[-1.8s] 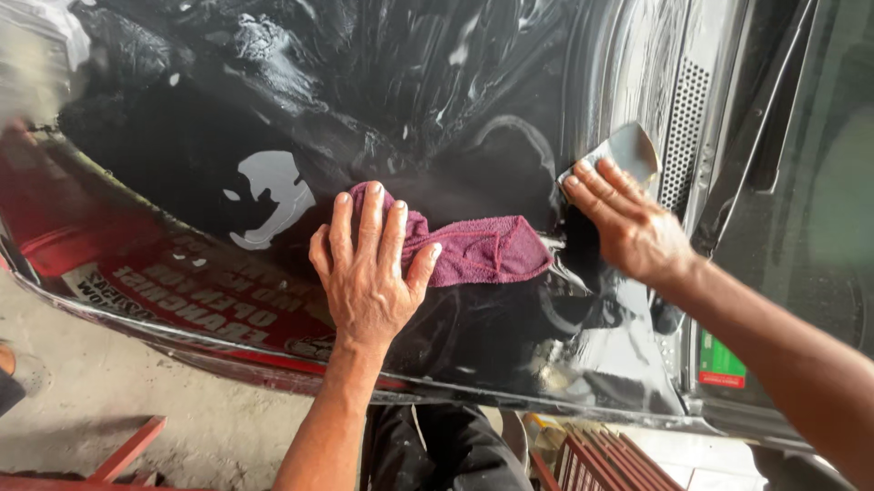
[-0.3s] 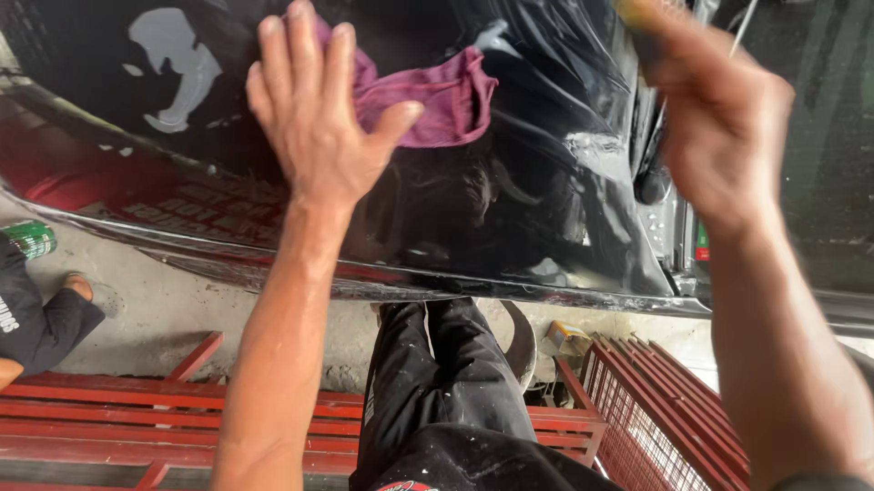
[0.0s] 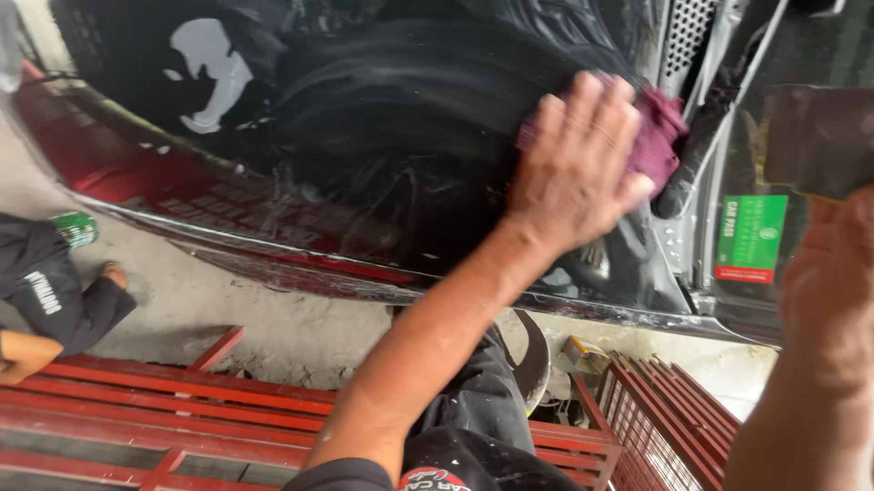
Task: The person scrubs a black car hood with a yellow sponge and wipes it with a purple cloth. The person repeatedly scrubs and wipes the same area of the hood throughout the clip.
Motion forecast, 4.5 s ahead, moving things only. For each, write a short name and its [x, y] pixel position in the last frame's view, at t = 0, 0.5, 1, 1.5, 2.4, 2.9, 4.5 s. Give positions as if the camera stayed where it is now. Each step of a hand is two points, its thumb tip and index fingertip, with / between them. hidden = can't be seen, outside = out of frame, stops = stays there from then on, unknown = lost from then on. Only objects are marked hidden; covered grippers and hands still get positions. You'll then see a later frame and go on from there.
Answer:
purple cloth: [639, 136] [479, 97] [381, 11] [547, 206] [315, 144] stops
yellow sponge with gray sandpaper: [819, 140] [769, 192] [749, 252] [734, 256] [491, 137] [540, 94] outside
left hand: [652, 182]/[623, 107] [436, 86]/[430, 60] [424, 19]/[410, 6] [548, 240]/[552, 192] [505, 235]/[529, 167] [518, 115]/[529, 58] outside
right hand: [824, 197]/[838, 152] [821, 247]/[801, 201] [794, 298]/[800, 262] [774, 302]/[778, 264] [530, 153]/[506, 121] [598, 52]/[564, 34] outside

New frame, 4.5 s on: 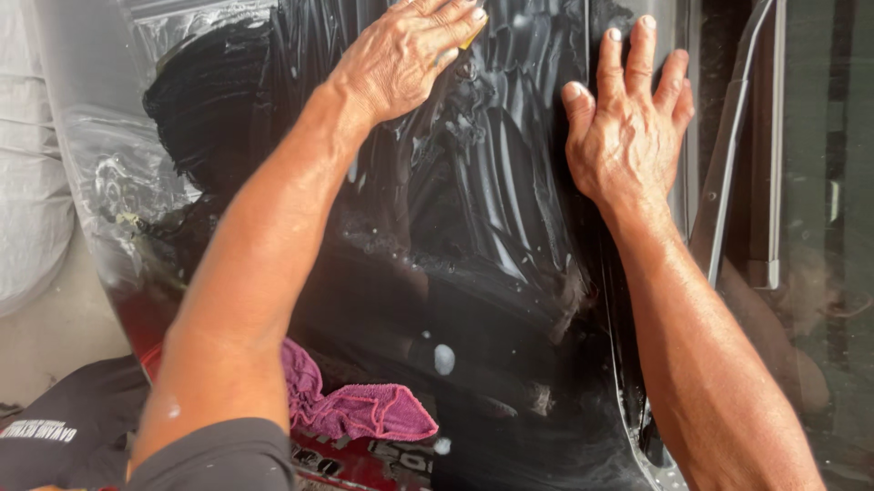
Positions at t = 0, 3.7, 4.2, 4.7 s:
yellow sponge with gray sandpaper: [464, 27] [336, 20] [341, 186] [358, 107]
left hand: [451, 58]/[480, 20] [339, 27]/[342, 16] [351, 169]/[352, 118] [358, 120]/[349, 67]
right hand: [571, 88]/[615, 36] [573, 84]/[627, 22] [570, 86]/[625, 31] [570, 78]/[619, 14]

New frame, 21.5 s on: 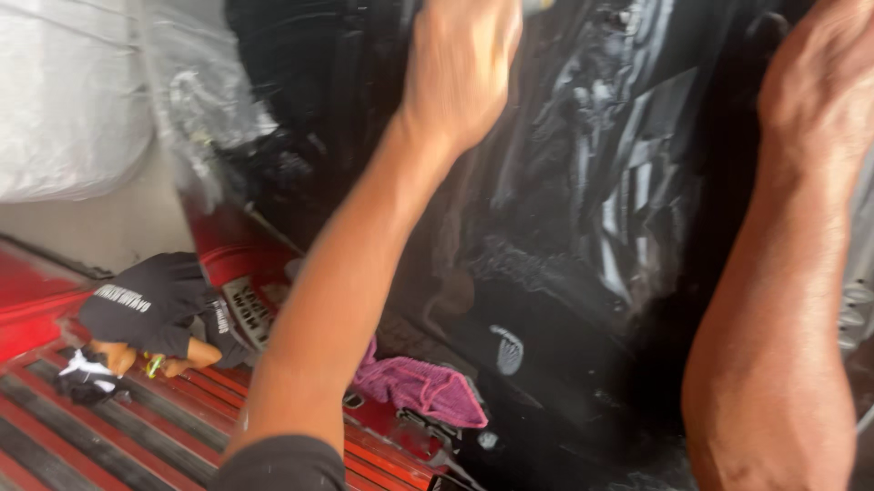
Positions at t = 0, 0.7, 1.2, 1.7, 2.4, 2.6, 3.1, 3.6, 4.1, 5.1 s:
purple cloth: [410, 385] [410, 385] [410, 385] [410, 385] [468, 325] [534, 370] [629, 427] [643, 421] [513, 304] [520, 303]
yellow sponge with gray sandpaper: [533, 5] [501, 222] [438, 450] outside outside outside outside [657, 461] [633, 450] [637, 378]
left hand: [507, 53]/outside [507, 259]/[502, 221] [421, 470]/[427, 439] outside [473, 330]/[421, 282] [549, 375]/[524, 327] outside/[656, 420] [663, 462]/[662, 435] [523, 311]/[512, 283] [536, 314]/[521, 284]

